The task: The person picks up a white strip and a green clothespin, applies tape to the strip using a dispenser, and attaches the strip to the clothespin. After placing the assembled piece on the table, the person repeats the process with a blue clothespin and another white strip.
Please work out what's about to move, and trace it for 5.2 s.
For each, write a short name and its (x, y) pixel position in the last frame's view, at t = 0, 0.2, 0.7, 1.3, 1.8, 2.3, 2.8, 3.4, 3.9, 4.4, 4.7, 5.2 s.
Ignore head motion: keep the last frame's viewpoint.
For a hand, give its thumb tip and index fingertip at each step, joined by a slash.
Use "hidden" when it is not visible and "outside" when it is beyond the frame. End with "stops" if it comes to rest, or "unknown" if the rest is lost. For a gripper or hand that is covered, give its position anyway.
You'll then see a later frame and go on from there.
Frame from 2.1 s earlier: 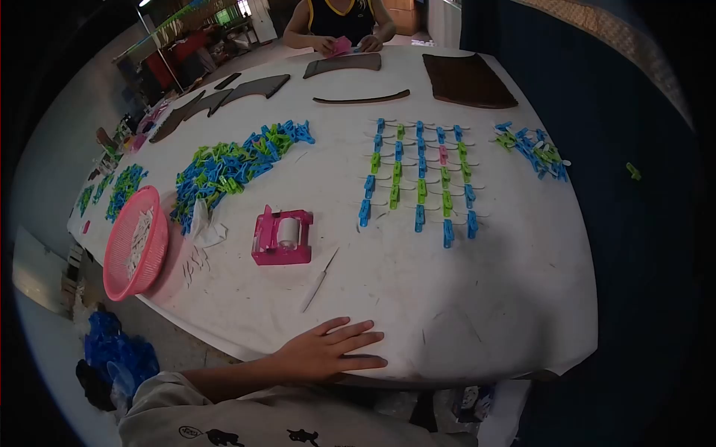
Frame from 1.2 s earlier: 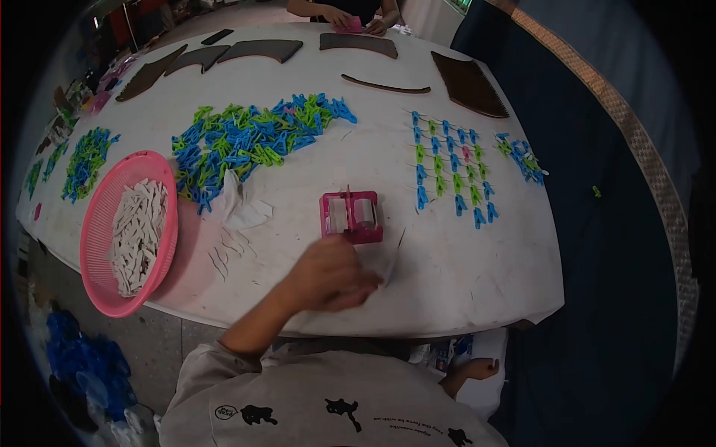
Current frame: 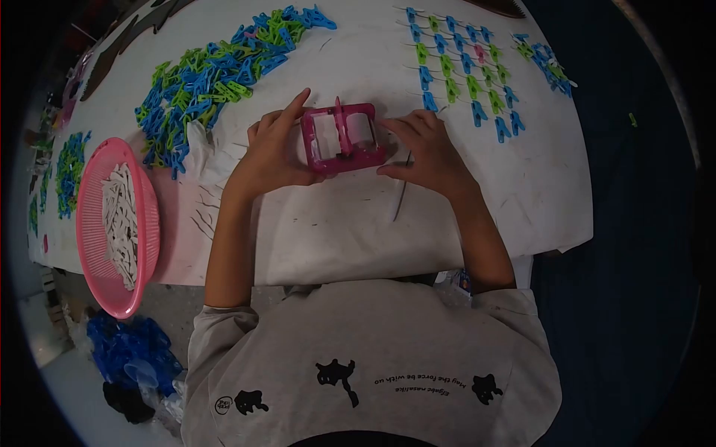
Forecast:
pink tape dispenser: (342, 137) (344, 138) (348, 137) (347, 135) (346, 136) (348, 138) (350, 142) (353, 142) (352, 141) (359, 140) stops
left hand: (317, 180)/(309, 94) (316, 181)/(311, 94) (319, 178)/(313, 91) (318, 179)/(312, 92) (317, 175)/(316, 93) (317, 177)/(320, 96) (317, 178)/(322, 101) (322, 179)/(320, 94) (325, 177)/(319, 91) (330, 174)/(322, 85) stops
right hand: (383, 174)/(384, 122) (382, 170)/(386, 132) (385, 168)/(389, 135) (369, 168)/(375, 123) (370, 171)/(379, 99) (368, 179)/(374, 102) (370, 180)/(373, 103) (380, 182)/(385, 103) (382, 180)/(389, 112) stops

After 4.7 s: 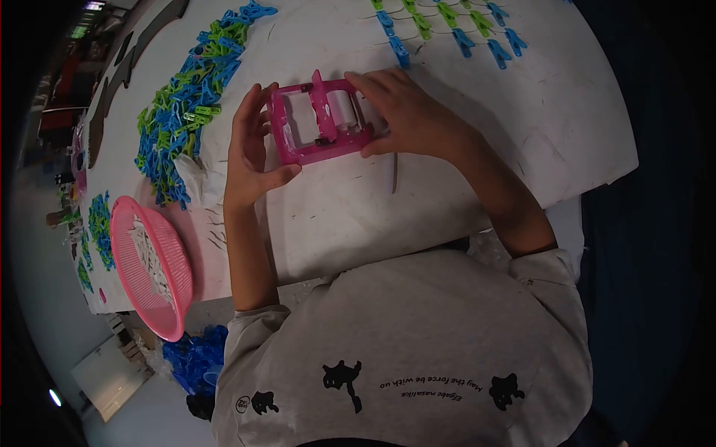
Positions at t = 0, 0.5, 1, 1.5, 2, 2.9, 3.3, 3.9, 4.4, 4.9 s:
pink tape dispenser: (321, 120) (322, 120) (316, 119) (315, 125) (305, 130) (298, 135) (304, 136) (315, 131) (310, 135) (309, 137)
green clothespin: hidden hidden hidden hidden hidden hidden (192, 113) (272, 150) (279, 154) (278, 154)
left hand: (299, 169)/(258, 83) (299, 169)/(259, 83) (294, 169)/(255, 83) (291, 173)/(259, 90) (287, 177)/(258, 93) (280, 181)/(247, 94) (200, 110)/(185, 103) (261, 160)/(261, 142) (275, 164)/(272, 149) (277, 163)/(275, 149)
right hand: (368, 154)/(349, 76) (370, 153)/(349, 75) (366, 152)/(343, 73) (365, 155)/(336, 73) (336, 173)/(307, 98) (346, 166)/(303, 86) (350, 164)/(306, 86) (361, 160)/(321, 81) (358, 161)/(315, 90) (359, 163)/(313, 92)

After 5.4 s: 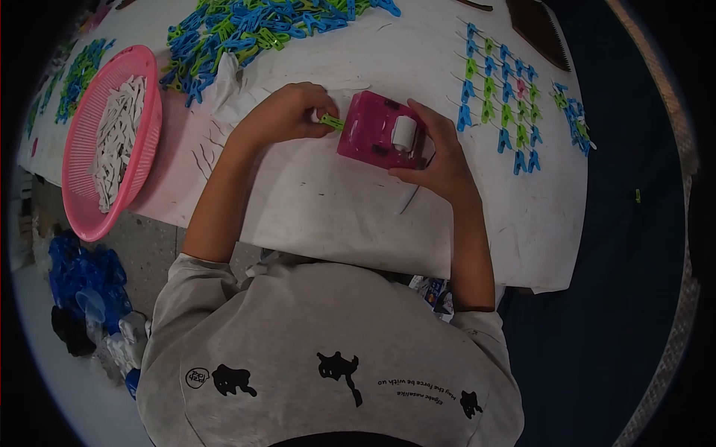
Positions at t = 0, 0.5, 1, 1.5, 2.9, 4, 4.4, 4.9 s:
white strip: hidden hidden hidden hidden hidden (416, 113) (464, 115) (476, 133)

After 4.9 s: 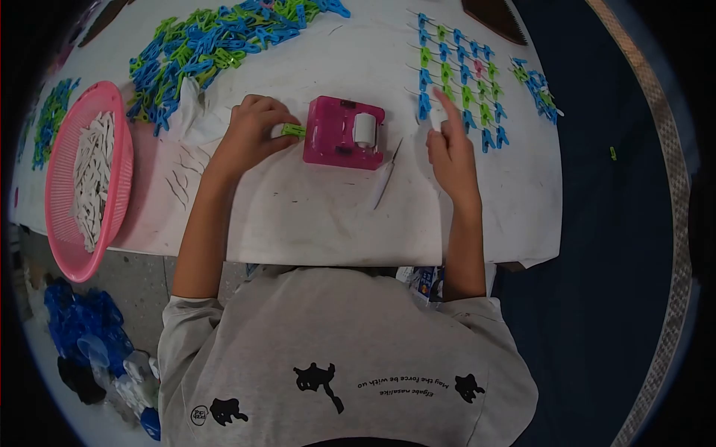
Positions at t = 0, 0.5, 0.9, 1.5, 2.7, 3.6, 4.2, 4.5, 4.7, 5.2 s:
pink tape dispenser: (345, 134) (356, 135) (345, 139) (319, 162) stops
green clothespin: (293, 131) (295, 130) (291, 131) (265, 158) stops
white strip: (436, 117) (399, 147) (394, 142) (370, 159) (430, 185) (436, 177) (450, 164) (444, 165) (446, 168) (417, 134)
left hand: (290, 143)/(295, 123) (292, 141)/(301, 124) (291, 143)/(299, 124) (265, 168)/(269, 149) (86, 287)/(90, 282) (228, 269)/(225, 261) (255, 268)/(253, 225) (271, 206)/(274, 108) (273, 205)/(276, 111) (271, 204)/(280, 114)
right hand: (426, 133)/(418, 105) (381, 188)/(393, 114) (373, 180)/(381, 111) (351, 204)/(358, 131) (427, 188)/(425, 170) (444, 180)/(436, 169) (447, 168)/(447, 159) (447, 168)/(450, 161) (447, 169)/(452, 164) (409, 130)/(414, 120)

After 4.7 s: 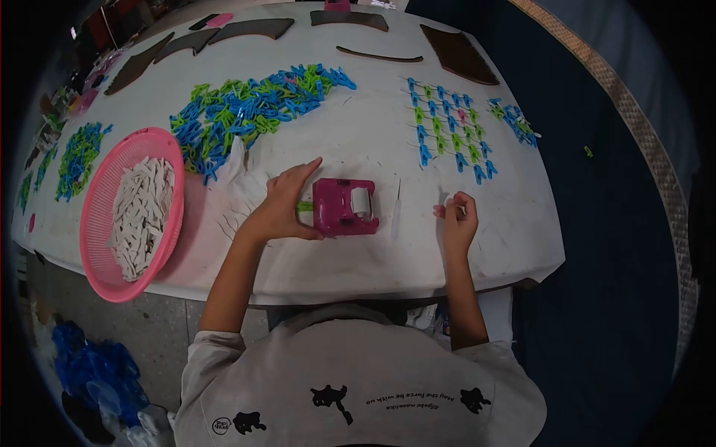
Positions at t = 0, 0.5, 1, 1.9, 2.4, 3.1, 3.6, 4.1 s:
white strip: (449, 199) (422, 172) (376, 174) (366, 185) (364, 188) stops
left hand: (318, 239)/(319, 162) (315, 238)/(320, 166) (353, 190)/(365, 160) (350, 184)/(357, 174) (350, 185)/(354, 175) (337, 188)/(342, 178) (338, 194)/(342, 186) (341, 195)/(345, 187)
right hand: (450, 199)/(452, 195) (416, 170)/(419, 162) (385, 181)/(385, 172) (363, 192)/(362, 183) (363, 194)/(362, 185) (367, 196)/(364, 188) (372, 196)/(365, 189) (375, 196)/(368, 191)

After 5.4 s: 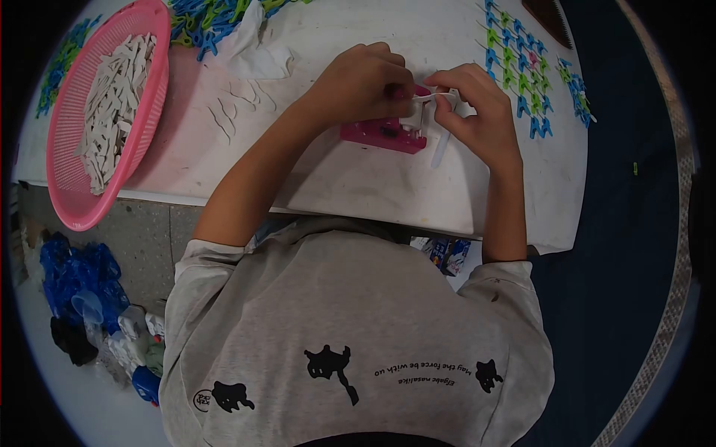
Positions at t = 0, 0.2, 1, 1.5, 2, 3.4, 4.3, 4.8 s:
pink tape dispenser: (386, 126) (386, 126) (386, 126) (386, 126) (386, 126) (386, 126) (369, 109) (367, 109)
green clothespin: hidden hidden hidden hidden (332, 98) (293, 155) (276, 151) (292, 152)
white strip: (432, 97) (425, 90) (413, 110) (398, 85) (149, 160) (209, 117) (228, 110) (259, 95)
left hand: (402, 103)/(397, 94) (404, 102)/(397, 93) (408, 121)/(424, 96) (398, 99)/(404, 77) (148, 165)/(145, 151) (213, 122)/(206, 121) (230, 114)/(231, 117) (259, 93)/(258, 103)
right hand: (439, 97)/(429, 82) (424, 90)/(411, 75) (491, 125)/(512, 97) (481, 127)/(491, 106) (277, 181)/(268, 147) (291, 172)/(275, 155) (365, 148)/(357, 64) (363, 141)/(354, 65)

